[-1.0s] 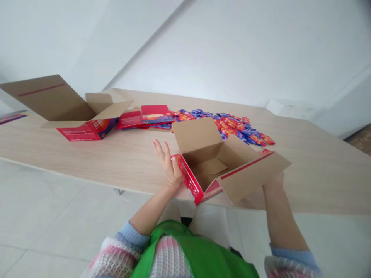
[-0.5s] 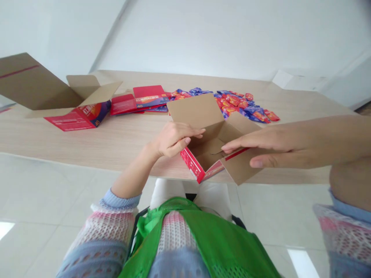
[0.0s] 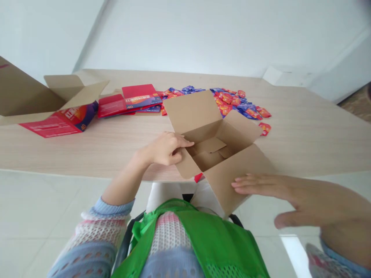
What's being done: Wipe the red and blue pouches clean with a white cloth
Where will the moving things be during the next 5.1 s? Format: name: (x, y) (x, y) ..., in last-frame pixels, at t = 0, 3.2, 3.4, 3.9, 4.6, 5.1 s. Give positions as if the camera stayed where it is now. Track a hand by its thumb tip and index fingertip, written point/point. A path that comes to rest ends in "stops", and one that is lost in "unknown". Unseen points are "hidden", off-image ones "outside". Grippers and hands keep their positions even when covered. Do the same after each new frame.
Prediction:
red cardboard carton: hidden (165, 129) (102, 118) (42, 142) (68, 137) (60, 131)

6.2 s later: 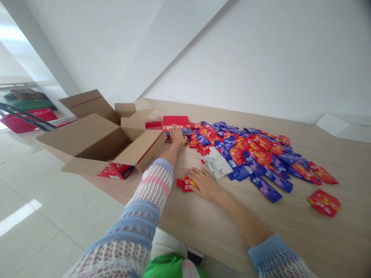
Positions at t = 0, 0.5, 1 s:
red cardboard carton: (177, 124) (176, 126) (195, 89)
left hand: (185, 137)/(180, 128) (189, 134)/(187, 129) (196, 106)/(196, 97)
right hand: (190, 187)/(185, 175) (188, 187)/(185, 174) (190, 187)/(189, 167)

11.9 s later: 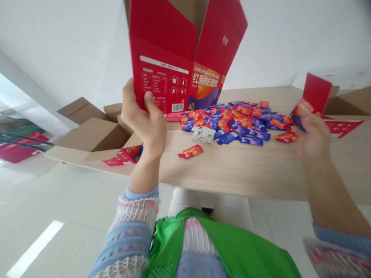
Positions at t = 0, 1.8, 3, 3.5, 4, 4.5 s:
red cardboard carton: (185, 58) (224, 155) (225, 152) (223, 150) (229, 153) (230, 153)
left hand: (148, 96)/(144, 81) (187, 150)/(171, 140) (208, 175)/(211, 171) (226, 177)/(224, 171) (236, 190)/(232, 181) (233, 183)/(233, 179)
right hand: (307, 121)/(304, 112) (283, 140)/(284, 136) (232, 190)/(243, 164) (257, 169)/(240, 153) (227, 133)/(224, 135) (229, 161)/(228, 162)

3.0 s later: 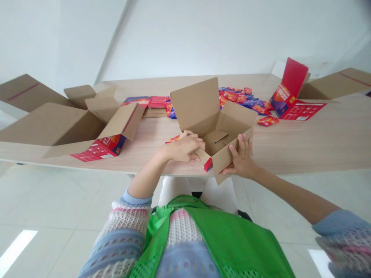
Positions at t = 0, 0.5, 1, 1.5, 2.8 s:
red cardboard carton: (213, 137) (211, 134) (215, 137) (217, 137) (242, 142)
left hand: (199, 160)/(201, 156) (215, 161)/(213, 154) (225, 171)/(222, 164) (223, 165)/(222, 162) (175, 142)/(173, 146)
right hand: (220, 172)/(231, 147) (245, 149)/(229, 136) (215, 118)/(212, 120) (217, 146)/(217, 147) (262, 166)/(258, 162)

